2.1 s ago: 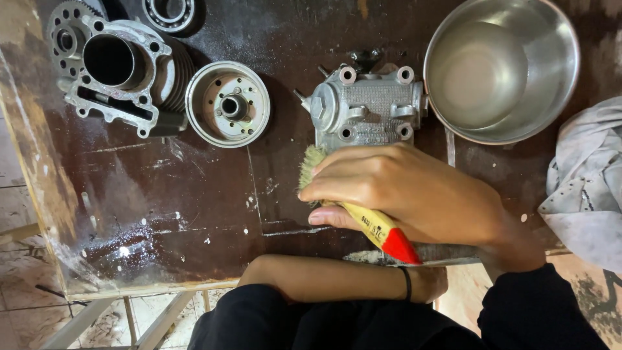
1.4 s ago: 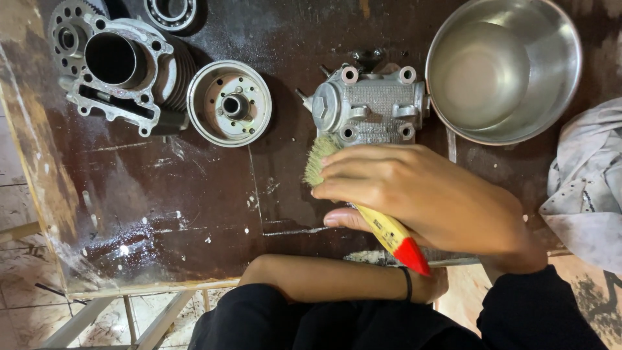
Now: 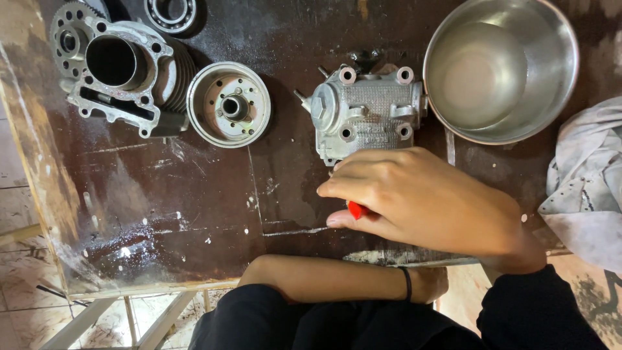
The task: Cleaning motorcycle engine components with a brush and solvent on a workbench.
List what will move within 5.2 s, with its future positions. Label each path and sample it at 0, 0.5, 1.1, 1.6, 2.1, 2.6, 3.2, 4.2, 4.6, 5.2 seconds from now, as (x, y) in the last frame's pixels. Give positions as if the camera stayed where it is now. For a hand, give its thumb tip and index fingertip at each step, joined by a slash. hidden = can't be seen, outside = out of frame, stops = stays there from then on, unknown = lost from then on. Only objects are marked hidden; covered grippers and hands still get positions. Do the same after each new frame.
yellow paintbrush with red handle tip: (354, 198) (368, 196) (339, 196) (352, 193) (363, 181) (356, 187) (352, 170) (356, 185) (358, 166) (352, 180)
right hand: (338, 224)/(332, 194) (373, 217)/(361, 192) (363, 221)/(332, 205) (357, 224)/(346, 200) (354, 202)/(363, 180) (341, 217)/(367, 191) (337, 214)/(352, 184) (334, 214)/(356, 187) (339, 187)/(371, 164) (332, 202)/(360, 178)

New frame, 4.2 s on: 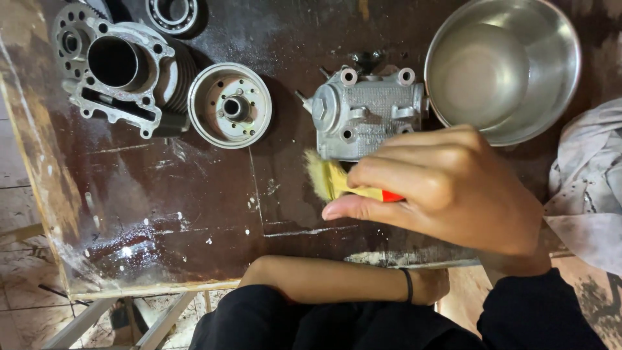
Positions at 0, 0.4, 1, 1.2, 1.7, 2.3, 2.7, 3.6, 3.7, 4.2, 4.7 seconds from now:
yellow paintbrush with red handle tip: (356, 186) (358, 167) (352, 180) (352, 166) (355, 179) (353, 172) (353, 170) (355, 176) stops
right hand: (334, 215)/(356, 187) (339, 187)/(371, 164) (332, 203)/(360, 179) (333, 191)/(365, 170) (337, 203)/(363, 178) (334, 195)/(363, 173) (334, 188)/(369, 170) (336, 198)/(365, 177) (336, 200)/(364, 177) (334, 195)/(363, 174) (338, 199)/(368, 179)

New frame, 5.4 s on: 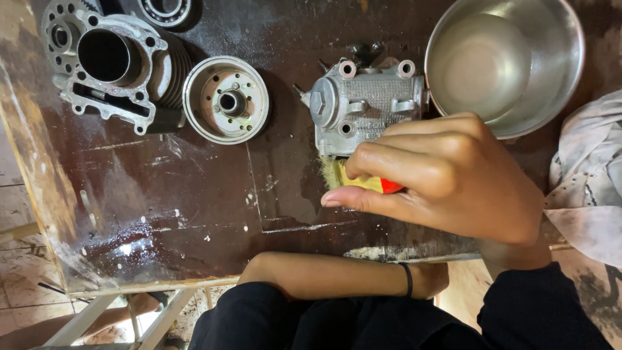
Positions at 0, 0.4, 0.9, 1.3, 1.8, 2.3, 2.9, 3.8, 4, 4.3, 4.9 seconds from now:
yellow paintbrush with red handle tip: (360, 179) (358, 174) (357, 175) (365, 172) (362, 173) (358, 170) (356, 170) (358, 172) (353, 171) (346, 165) (342, 230)
left hand: (431, 277)/(430, 264) (431, 279)/(430, 265) (428, 283)/(425, 272) (431, 282)/(430, 270) (430, 277)/(428, 262) (433, 284)/(429, 271) (433, 286)/(427, 271) (433, 279)/(432, 268) (432, 279)/(431, 268) (431, 287)/(430, 272) (440, 280)/(438, 274)
right hand: (337, 203)/(371, 183) (337, 198)/(364, 175) (339, 194)/(363, 172) (340, 190)/(366, 172) (342, 185)/(364, 167) (339, 185)/(361, 169) (336, 186)/(359, 167) (338, 189)/(353, 169) (345, 181)/(356, 163) (349, 186)/(355, 156) (337, 239)/(324, 216)

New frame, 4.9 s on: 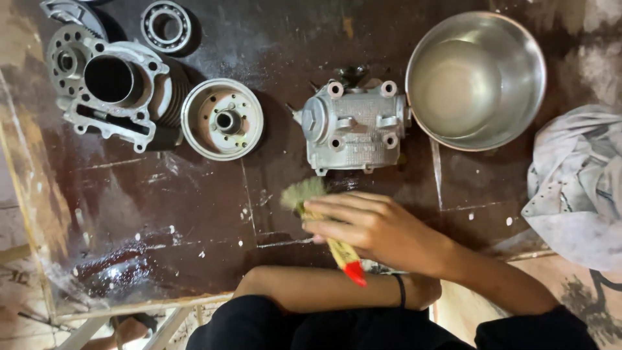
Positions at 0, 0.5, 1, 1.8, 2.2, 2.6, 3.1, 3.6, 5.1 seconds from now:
yellow paintbrush with red handle tip: (328, 233) (464, 137) (437, 144) (396, 203) (323, 279) (285, 207) (295, 209) (403, 219) (465, 183)
left hand: (429, 292)/(428, 287) (424, 297)/(419, 291) (420, 300)/(418, 291) (421, 301)/(419, 293) (421, 299)/(416, 292) (421, 304)/(413, 294) (423, 303)/(420, 297) (422, 303)/(418, 295) (417, 303)/(411, 293)
right hand: (325, 243)/(312, 221) (437, 126)/(444, 110) (430, 128)/(434, 115) (413, 212)/(350, 182) (311, 290)/(274, 262) (301, 212)/(269, 199) (306, 213)/(273, 206) (363, 233)/(349, 196) (451, 209)/(431, 184)

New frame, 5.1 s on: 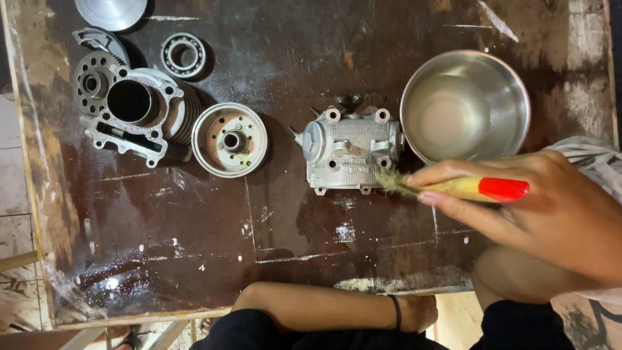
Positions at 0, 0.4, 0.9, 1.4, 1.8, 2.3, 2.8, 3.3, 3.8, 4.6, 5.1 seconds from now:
yellow paintbrush with red handle tip: (451, 187) (456, 182) (452, 187) (432, 200) (424, 201) (429, 225) (436, 226) (436, 237) (434, 226) (429, 221) (425, 240)
right hand: (440, 209)/(422, 188) (442, 205)/(418, 183) (439, 200)/(418, 172) (420, 216)/(400, 189) (417, 217)/(393, 191) (413, 243)/(385, 214) (419, 246)/(389, 216) (420, 250)/(393, 227) (423, 244)/(390, 214) (410, 248)/(386, 226) (413, 262)/(382, 231)

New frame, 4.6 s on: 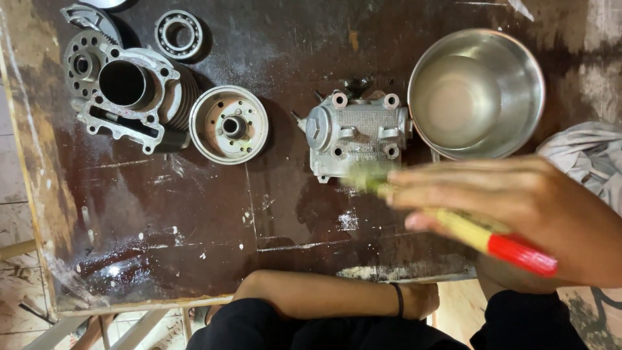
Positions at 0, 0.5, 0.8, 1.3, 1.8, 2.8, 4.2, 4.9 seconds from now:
yellow paintbrush with red handle tip: (447, 218) (443, 240) (455, 200) (455, 189) (439, 224) (444, 218) (447, 202) (442, 223)
right hand: (425, 247)/(399, 222) (429, 263)/(396, 229) (427, 209)/(406, 175) (426, 206)/(405, 182) (420, 244)/(396, 220) (423, 230)/(400, 199) (427, 218)/(399, 181) (425, 239)/(399, 205)

